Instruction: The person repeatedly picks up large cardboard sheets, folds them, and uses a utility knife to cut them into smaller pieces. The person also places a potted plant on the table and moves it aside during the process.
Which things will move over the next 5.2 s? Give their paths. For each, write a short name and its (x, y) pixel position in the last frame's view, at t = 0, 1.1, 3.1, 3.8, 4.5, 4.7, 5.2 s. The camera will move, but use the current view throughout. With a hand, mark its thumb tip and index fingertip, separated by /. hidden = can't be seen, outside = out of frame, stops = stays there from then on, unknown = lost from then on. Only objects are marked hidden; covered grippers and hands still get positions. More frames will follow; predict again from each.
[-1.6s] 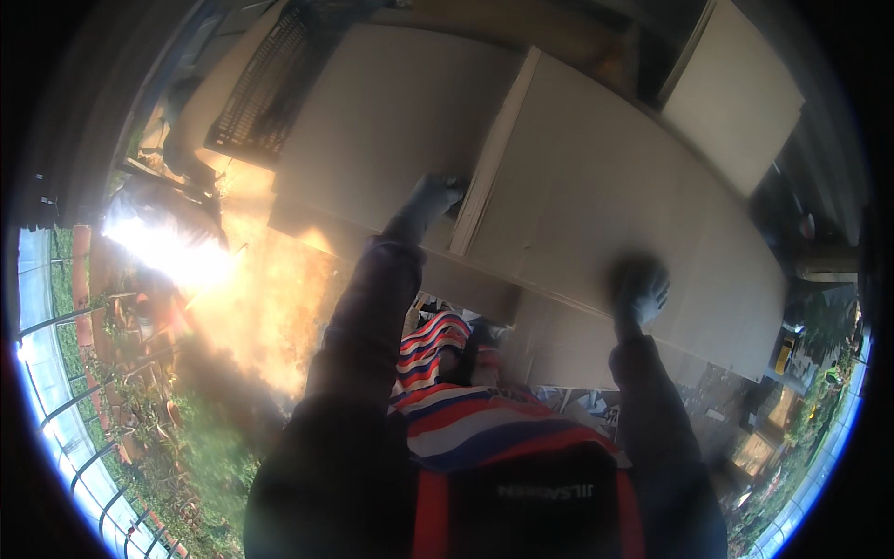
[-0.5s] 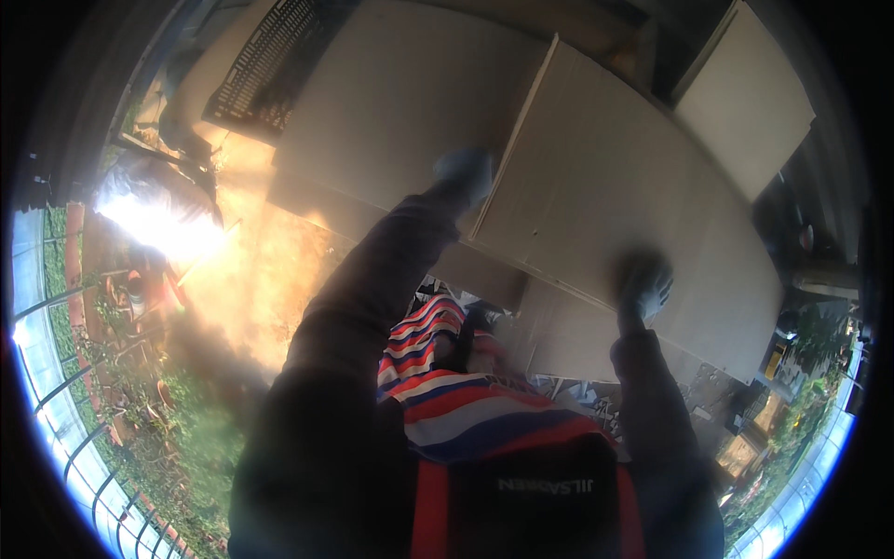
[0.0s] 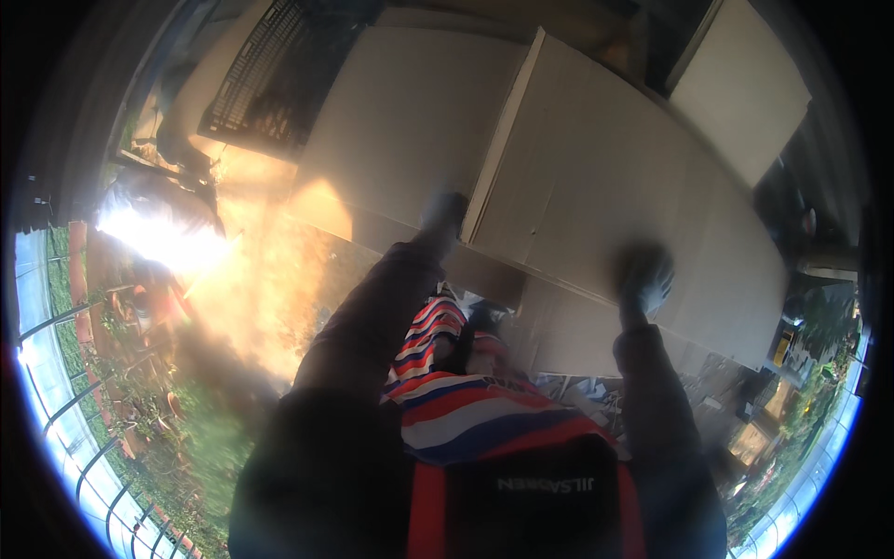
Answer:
red utility knife: hidden hidden (787, 345) (785, 377) (755, 302) stops
long creased cardboard sheet: (615, 196) (619, 245) stops
left hand: (467, 204)/(467, 209) (500, 300)/(503, 282) (745, 221)/(737, 202) (736, 286)/(745, 274) (737, 282)/(745, 261) stops
right hand: (639, 258)/(665, 250) (664, 355)/(693, 348) (786, 353)/(791, 347) (787, 373)/(787, 370) (752, 298)/(758, 298) (741, 297)/(746, 296) (737, 285)/(737, 285)

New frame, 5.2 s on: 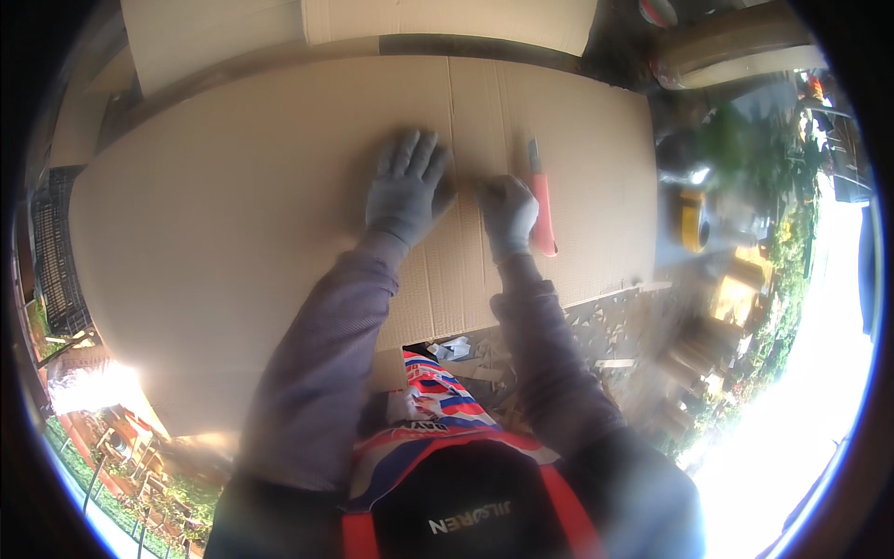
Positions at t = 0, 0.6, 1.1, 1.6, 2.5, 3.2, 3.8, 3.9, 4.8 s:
red utility knife: (541, 198) (541, 198) (541, 198) (549, 192) (492, 166) (486, 133) (475, 96) (477, 98) (465, 100)
right hand: (487, 184)/(491, 183) (469, 58)/(478, 59) (493, 341)/(499, 340) (551, 183)/(548, 171) (491, 147)/(484, 137) (478, 101)/(488, 74) (470, 98)/(476, 58) (470, 99)/(477, 59) (459, 115)/(474, 67)

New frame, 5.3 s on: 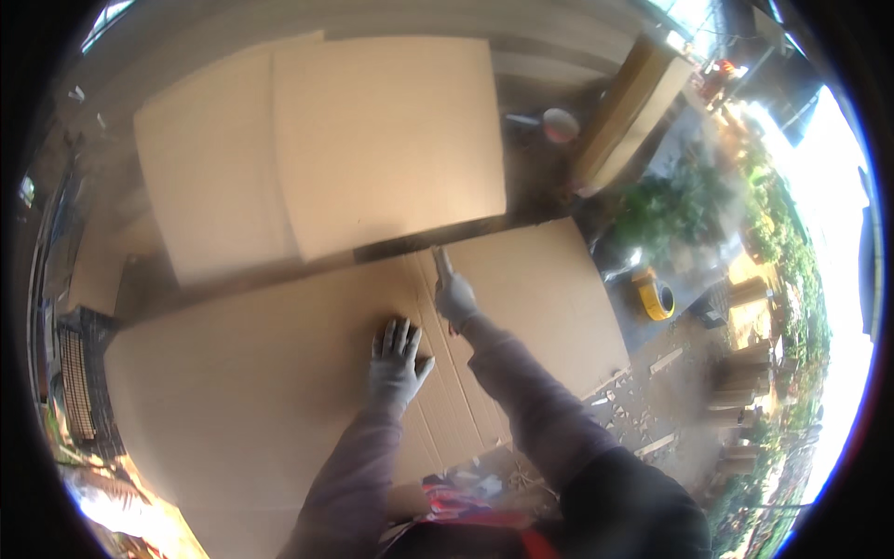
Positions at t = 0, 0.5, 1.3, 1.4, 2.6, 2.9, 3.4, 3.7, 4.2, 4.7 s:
red utility knife: (446, 279) (435, 276) (436, 289) (439, 299) (522, 424) (531, 428) (582, 438) (554, 447) (549, 485) (536, 480)
cardboard panel: hidden hidden hidden hidden (527, 340) (528, 337) (568, 332) (546, 346) (373, 130) (366, 185)
left hand: (431, 360)/(417, 329) (432, 359)/(416, 327) (433, 357)/(417, 325) (432, 356)/(416, 324) (427, 349)/(413, 318) (428, 351)/(414, 319) (426, 351)/(413, 322) (494, 377)/(487, 353) (312, 185)/(303, 180) (297, 221)/(275, 210)
right hand: (438, 287)/(440, 255) (434, 280)/(426, 247) (434, 297)/(431, 264) (441, 311)/(436, 277) (503, 426)/(499, 428) (522, 424)/(512, 428) (556, 437)/(555, 431) (531, 449)/(529, 440) (523, 493)/(524, 481) (518, 474)/(517, 471)

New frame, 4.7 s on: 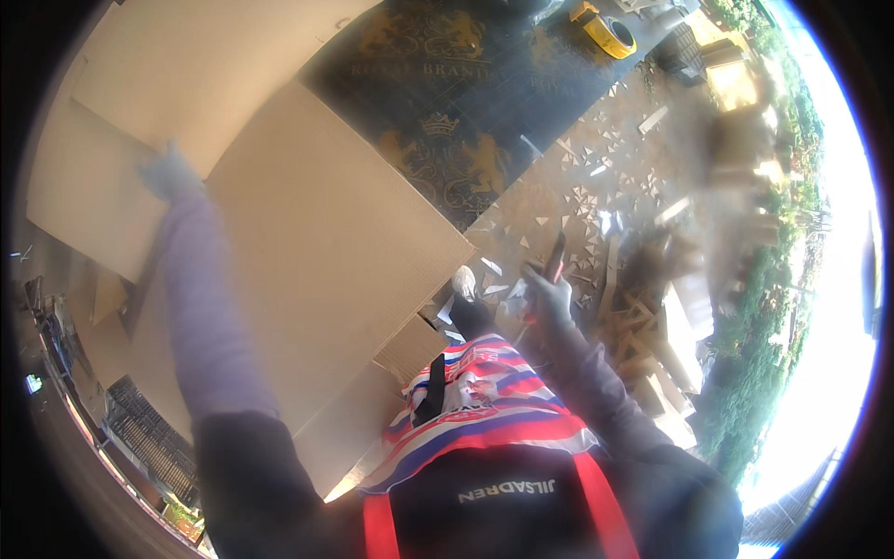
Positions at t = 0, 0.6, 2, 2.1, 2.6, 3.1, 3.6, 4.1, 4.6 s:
red utility knife: (552, 268) (555, 224) (599, 249) (596, 247) (595, 251) (564, 209) (513, 253) (508, 225) (541, 186)
long creased cardboard sheet: (300, 259) (300, 259) (300, 259) (300, 259) (300, 259) (300, 259) (300, 259) (300, 259) (277, 305)
cardboard panel: (210, 63) (232, 49) stops
left hand: (181, 143)/(161, 152) (436, 285)/(424, 269) (533, 274)/(533, 248) (541, 278)/(534, 245) (540, 289)/(525, 244) (390, 359)/(373, 342) (469, 296)/(460, 289) (452, 319)/(426, 299) (366, 354)/(341, 336)
right hand: (527, 267)/(527, 265) (526, 230)/(515, 228) (582, 269)/(572, 228) (581, 266)/(569, 228) (575, 277)/(561, 233) (548, 233)/(541, 210) (503, 277)/(488, 248) (497, 240)/(491, 226) (523, 201)/(525, 185)

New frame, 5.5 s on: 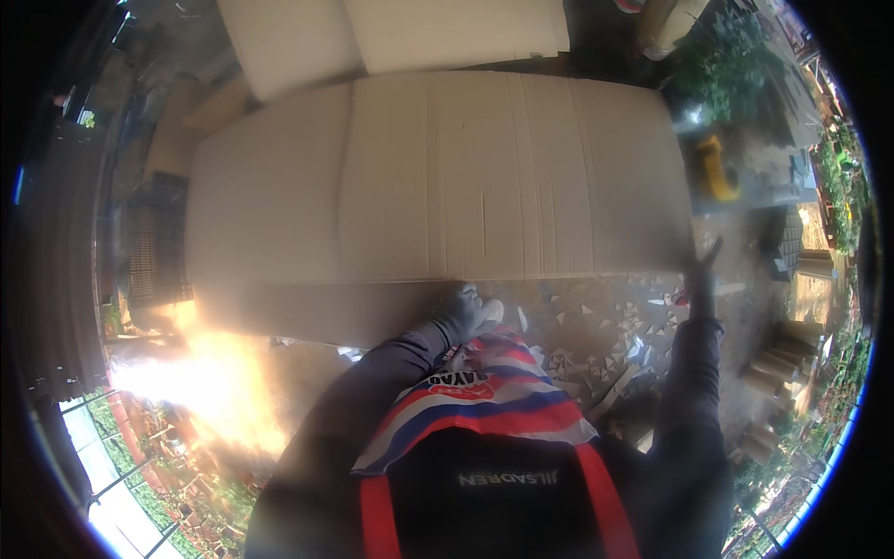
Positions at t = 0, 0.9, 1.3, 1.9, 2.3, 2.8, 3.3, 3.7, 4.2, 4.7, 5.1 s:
red utility knife: (701, 266) (563, 212) (508, 200) (506, 183) (504, 154) (492, 88) (499, 109) (491, 108) (490, 109) (492, 134) (504, 244)
long creased cardboard sheet: (517, 179) (498, 179) stops
left hand: (492, 325)/(478, 315) (460, 195)/(443, 158) (461, 195)/(445, 157) (462, 198)/(446, 160) (461, 198)/(444, 159) (459, 198)/(442, 158) (460, 195)/(441, 157) (462, 194)/(444, 158) stops
right hand: (686, 267)/(703, 240) (562, 213)/(566, 214) (498, 205)/(510, 206) (493, 190)/(508, 191) (493, 162)/(506, 159) (482, 97)/(493, 93) (480, 104)/(492, 107) (484, 92)/(491, 81) (486, 100)/(485, 79) (491, 134)/(493, 115) (506, 260)/(507, 233)

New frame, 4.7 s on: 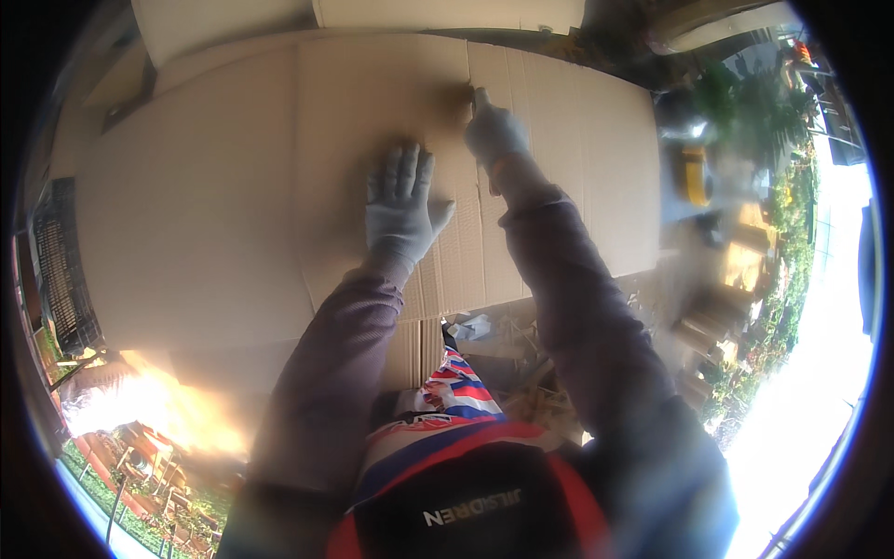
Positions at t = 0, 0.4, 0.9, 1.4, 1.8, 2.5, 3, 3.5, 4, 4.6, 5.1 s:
red utility knife: (481, 119) (490, 257) (529, 294) (557, 327) (536, 299) (514, 303) (499, 271) (643, 262) (652, 305) (534, 319) (507, 370)
long creased cardboard sheet: (475, 175) (475, 175) (475, 175) (475, 175) (475, 175) (475, 175) (388, 177) (581, 171) (597, 187) hidden outside
cardboard panel: hidden hidden (569, 175) (571, 147) outside outside outside stops
large cardboard sheet: (193, 203) (193, 203) (193, 203) (193, 203) (193, 203) (193, 203) (193, 221) (379, 203) stops
left hand: (448, 202)/(427, 153) (449, 195)/(428, 151) (449, 190)/(428, 147) (486, 216)/(469, 185) (428, 36)/(417, 31) outside (302, 289)/(261, 275) (405, 273)/(408, 249) (513, 285)/(487, 238) (135, 57)/(133, 59) (177, 29)/(155, 30)
right hand: (482, 121)/(483, 94) (492, 275)/(493, 244) (530, 291)/(521, 289) (554, 312)/(542, 312) (525, 297)/(512, 293) (496, 311)/(496, 305) (490, 286)/(490, 287) (636, 259)/(635, 263) (634, 306)/(638, 296) (520, 329)/(520, 313) (497, 370)/(493, 358)

